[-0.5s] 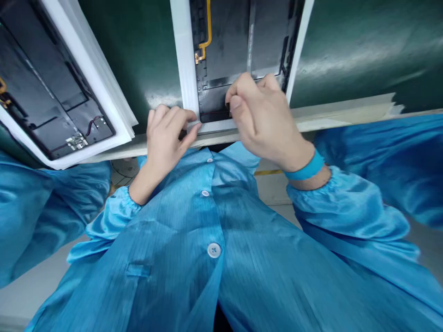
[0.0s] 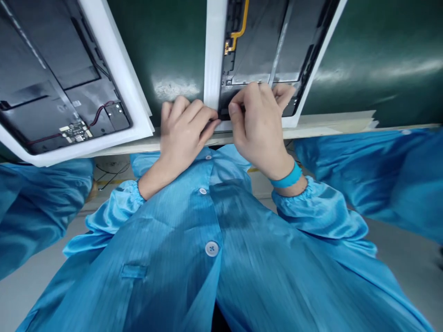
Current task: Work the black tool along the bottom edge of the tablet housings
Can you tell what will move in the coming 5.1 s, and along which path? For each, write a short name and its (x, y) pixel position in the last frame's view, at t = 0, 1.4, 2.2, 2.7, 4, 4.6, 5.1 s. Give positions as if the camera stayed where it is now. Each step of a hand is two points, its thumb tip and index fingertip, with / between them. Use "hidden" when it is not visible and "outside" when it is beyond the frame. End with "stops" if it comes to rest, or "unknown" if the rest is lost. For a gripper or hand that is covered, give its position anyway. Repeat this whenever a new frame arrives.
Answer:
small black tool: hidden (243, 97) (227, 113) (225, 113) (288, 89) (224, 112) (226, 111)
left hand: (221, 120)/(213, 123) (219, 118)/(213, 125) (220, 121)/(219, 123) (222, 119)/(214, 125) (211, 125)/(209, 122) (222, 120)/(212, 119) (220, 121)/(215, 119)
right hand: (233, 102)/(224, 113) (248, 95)/(237, 103) (231, 105)/(230, 107) (228, 105)/(224, 107) (297, 90)/(286, 99) (230, 112)/(227, 118) (229, 113)/(231, 124)

